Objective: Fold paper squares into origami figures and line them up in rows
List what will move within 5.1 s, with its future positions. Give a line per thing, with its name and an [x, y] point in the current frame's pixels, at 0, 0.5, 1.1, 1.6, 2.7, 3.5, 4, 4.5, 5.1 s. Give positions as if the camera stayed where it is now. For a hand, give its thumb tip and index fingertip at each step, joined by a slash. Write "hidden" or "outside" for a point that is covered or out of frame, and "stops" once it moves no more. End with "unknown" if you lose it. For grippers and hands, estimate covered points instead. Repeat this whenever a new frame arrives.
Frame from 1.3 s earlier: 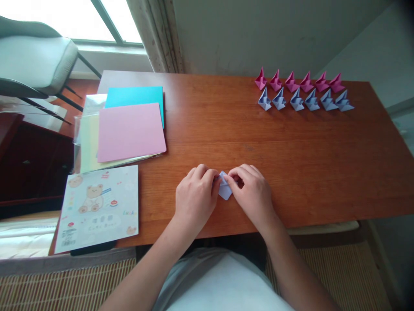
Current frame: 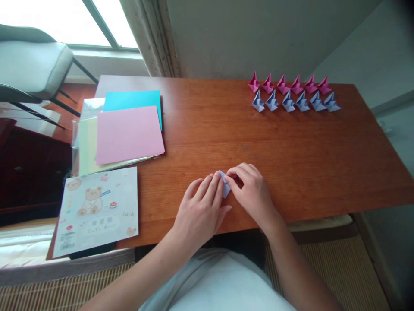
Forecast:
lavender folded origami paper: [225, 185] [225, 182] [225, 181] [223, 184] [223, 184] [227, 179] [216, 186] [218, 197] [221, 187]
left hand: [227, 204]/[224, 180] [233, 212]/[228, 182] [237, 215]/[227, 183] [225, 213]/[219, 184] [215, 205]/[216, 185] [211, 190]/[216, 186] [216, 184]/[215, 187] [220, 186]/[215, 191] [213, 187]/[220, 180]
right hand: [227, 176]/[228, 180] [235, 179]/[231, 181] [238, 197]/[228, 182] [240, 197]/[230, 182] [233, 187]/[231, 180] [232, 181]/[234, 172] [218, 206]/[210, 207] [239, 207]/[223, 204] [234, 193]/[221, 188]

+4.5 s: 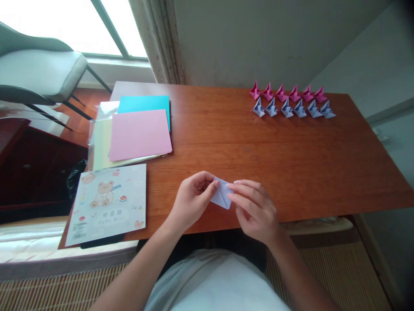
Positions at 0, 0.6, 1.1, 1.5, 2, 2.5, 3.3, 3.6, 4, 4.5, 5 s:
lavender folded origami paper: [221, 193] [224, 185] [224, 184] [224, 182] [225, 180] stops
left hand: [224, 182]/[219, 188] [217, 185]/[223, 178] [217, 194]/[222, 189] [219, 193]/[223, 189] [220, 185]/[225, 179] [219, 180]/[222, 177] [217, 177]/[221, 175] [216, 177]/[220, 176] [217, 178]/[221, 175] [216, 179]/[222, 176] [217, 180]/[223, 178]
right hand: [241, 204]/[226, 198] [236, 191]/[224, 186] [236, 191]/[225, 186] [234, 190]/[226, 188] [230, 183]/[225, 180] [229, 180]/[227, 182] [227, 176]/[226, 181] stops

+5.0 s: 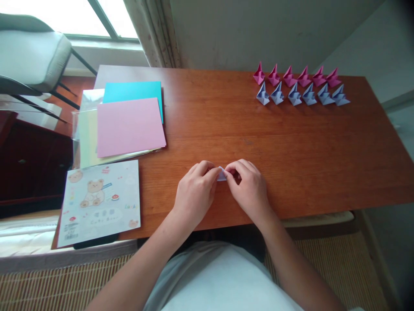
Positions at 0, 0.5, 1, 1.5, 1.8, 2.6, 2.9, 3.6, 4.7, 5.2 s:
left hand: [216, 176]/[222, 174] [217, 176]/[221, 174] [218, 176]/[222, 174] [217, 177]/[221, 173] [217, 176]/[221, 173] [217, 175]/[221, 175] [217, 174]/[221, 174] [208, 176]/[205, 183] [207, 175]/[204, 181] [207, 175]/[206, 178]
right hand: [227, 172]/[227, 177] [227, 172]/[226, 176] [229, 195]/[224, 180] [235, 195]/[234, 179] [236, 192]/[230, 176] [230, 193]/[219, 180] [229, 188]/[221, 176] [229, 186]/[222, 172] stops

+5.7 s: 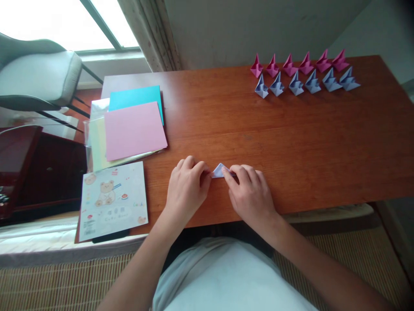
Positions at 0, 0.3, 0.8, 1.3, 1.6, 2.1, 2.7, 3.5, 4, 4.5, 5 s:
left hand: [207, 172]/[208, 176] [208, 171]/[208, 176] [209, 171]/[207, 175] [210, 171]/[206, 175] [210, 171]/[206, 175] [211, 180]/[215, 174] [229, 206]/[229, 181] [243, 226]/[231, 184] [241, 220]/[232, 185] [243, 216]/[231, 182] [248, 222]/[240, 182]
right hand: [231, 182]/[223, 168] [231, 182]/[223, 169] [232, 182]/[223, 169] [232, 183]/[223, 169] [233, 182]/[223, 168] [231, 182]/[223, 169] [229, 182]/[223, 169] [230, 183]/[223, 169] [232, 182]/[223, 169] [240, 180]/[229, 170] [243, 179]/[232, 171]

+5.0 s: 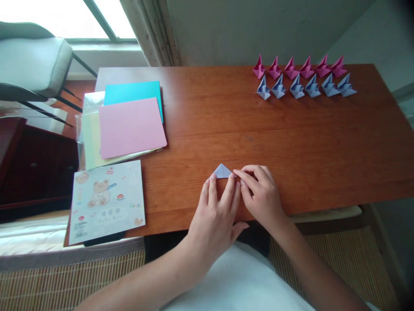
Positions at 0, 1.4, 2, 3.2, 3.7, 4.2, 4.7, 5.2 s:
lavender folded origami paper: [223, 171] [227, 172] [230, 173] [230, 175] [224, 172] [222, 175] [228, 174] [222, 175]
left hand: [248, 223]/[240, 183] [223, 177]/[228, 168] [232, 180]/[232, 167] [225, 179]/[232, 167] [221, 179]/[229, 165] [223, 176]/[225, 164] [227, 179]/[235, 176] [229, 182]/[229, 178]
right hand: [244, 180]/[233, 172] [237, 174]/[234, 172] [235, 178]/[230, 170] [238, 178]/[229, 169] [231, 178]/[224, 169] [232, 177]/[221, 170] [234, 177]/[222, 167] [232, 178]/[218, 169]

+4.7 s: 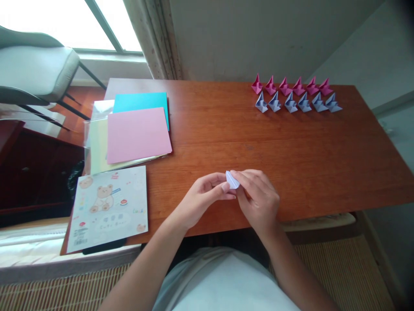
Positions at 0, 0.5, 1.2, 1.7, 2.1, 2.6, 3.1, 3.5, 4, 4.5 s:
lavender folded origami paper: [232, 180] [226, 181] [226, 181] [227, 179] [228, 179] [228, 178] [228, 178] [227, 179] [229, 180] [229, 188]
left hand: [231, 185]/[238, 182] [233, 187]/[233, 184] [239, 191]/[234, 189] [233, 186]/[234, 184] [235, 186]/[234, 186] [236, 184]/[231, 188] [235, 188]/[231, 191] [237, 186]/[231, 190] [238, 187]/[230, 194] [232, 181]/[231, 197]
right hand: [237, 183]/[226, 174] [235, 184]/[223, 175] [233, 183]/[231, 182] [234, 179]/[234, 177] [235, 179]/[234, 177] [236, 180]/[233, 180] [234, 179]/[232, 185] [232, 179]/[230, 181] [231, 179]/[231, 183] [231, 180]/[231, 188]

